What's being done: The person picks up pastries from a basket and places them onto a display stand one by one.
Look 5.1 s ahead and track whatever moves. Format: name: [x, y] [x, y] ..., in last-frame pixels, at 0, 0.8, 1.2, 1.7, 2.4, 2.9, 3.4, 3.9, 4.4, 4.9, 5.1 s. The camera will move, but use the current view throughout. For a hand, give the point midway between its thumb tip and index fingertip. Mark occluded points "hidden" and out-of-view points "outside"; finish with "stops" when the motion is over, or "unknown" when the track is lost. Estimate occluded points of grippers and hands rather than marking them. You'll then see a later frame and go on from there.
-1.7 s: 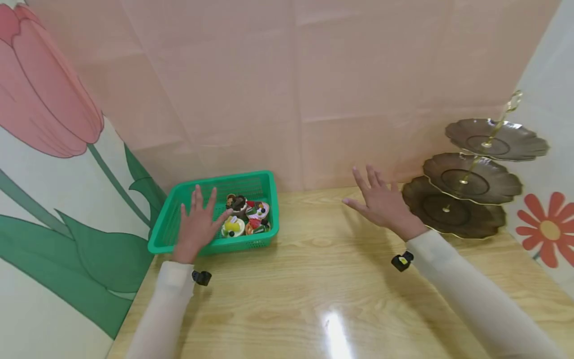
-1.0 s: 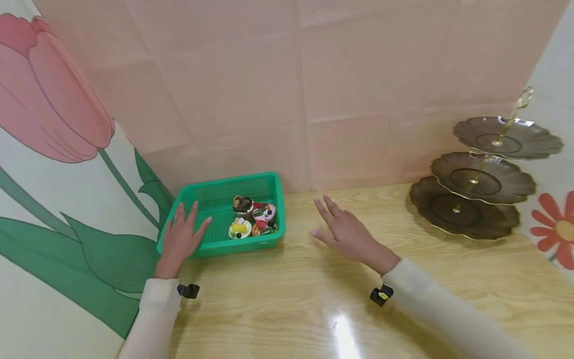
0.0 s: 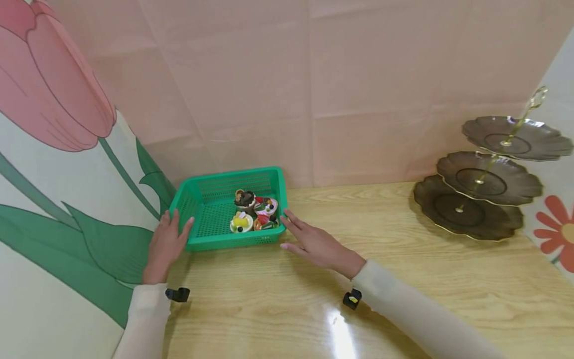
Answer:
green plastic basket: [229, 208] [238, 211] [252, 213] [271, 214] [299, 216] [321, 217] stops
pink-frosted fruit cupcake: [267, 207] [278, 211] [291, 212] [308, 214] [336, 216] [357, 218] [357, 218] stops
cream cupcake with red and green toppings: [265, 222] [277, 227] [290, 229] [308, 232] [339, 236] [362, 238] stops
yellow-topped cupcake: [241, 223] [253, 227] [265, 230] [283, 232] [312, 235] [334, 236] stops
left hand: [193, 214] [207, 221] [220, 223] [238, 225] [268, 228] [291, 228] [288, 226] [275, 205] stops
right hand: [292, 231] [306, 235] [322, 239] [342, 243] [376, 246] [401, 247] [400, 246] [396, 233] [374, 210] [366, 214] [364, 217]

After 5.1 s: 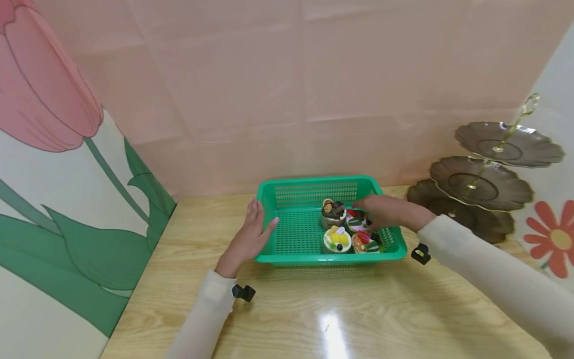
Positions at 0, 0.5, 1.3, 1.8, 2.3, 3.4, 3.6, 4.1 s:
pink-frosted fruit cupcake: [357, 220] [356, 220] [357, 213] [367, 204] [385, 199] [438, 177] [451, 171] [476, 154]
right hand: [368, 221] [368, 223] [369, 215] [379, 205] [397, 198] [453, 178] [466, 172] [491, 155]

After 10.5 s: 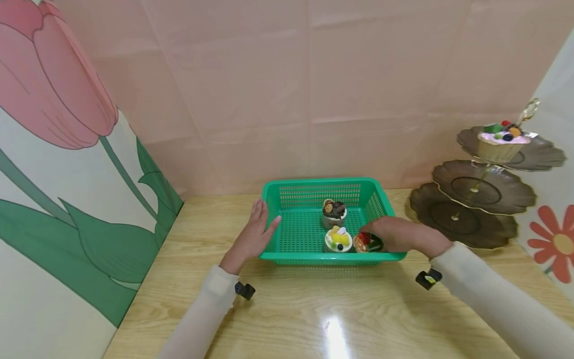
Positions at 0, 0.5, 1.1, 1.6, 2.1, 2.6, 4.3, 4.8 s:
cream cupcake with red and green toppings: [368, 242] [366, 241] [365, 240] [362, 238] [365, 228] [378, 220] [481, 194] hidden
right hand: [378, 246] [378, 244] [376, 243] [374, 240] [378, 231] [391, 223] [502, 193] unknown

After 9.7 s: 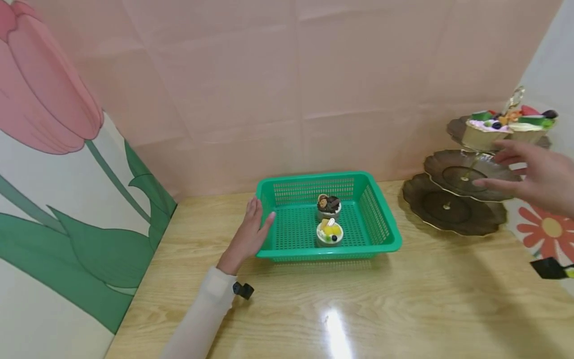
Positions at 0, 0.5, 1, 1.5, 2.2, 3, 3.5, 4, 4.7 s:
yellow-topped cupcake: [329, 233] [329, 233] [329, 233] [329, 233] [329, 233] [329, 232] [333, 227] [358, 205] [416, 180]
right hand: [494, 162] [413, 199] [377, 211] [358, 218] [346, 230] [343, 236] [347, 227] [372, 207] [430, 182]

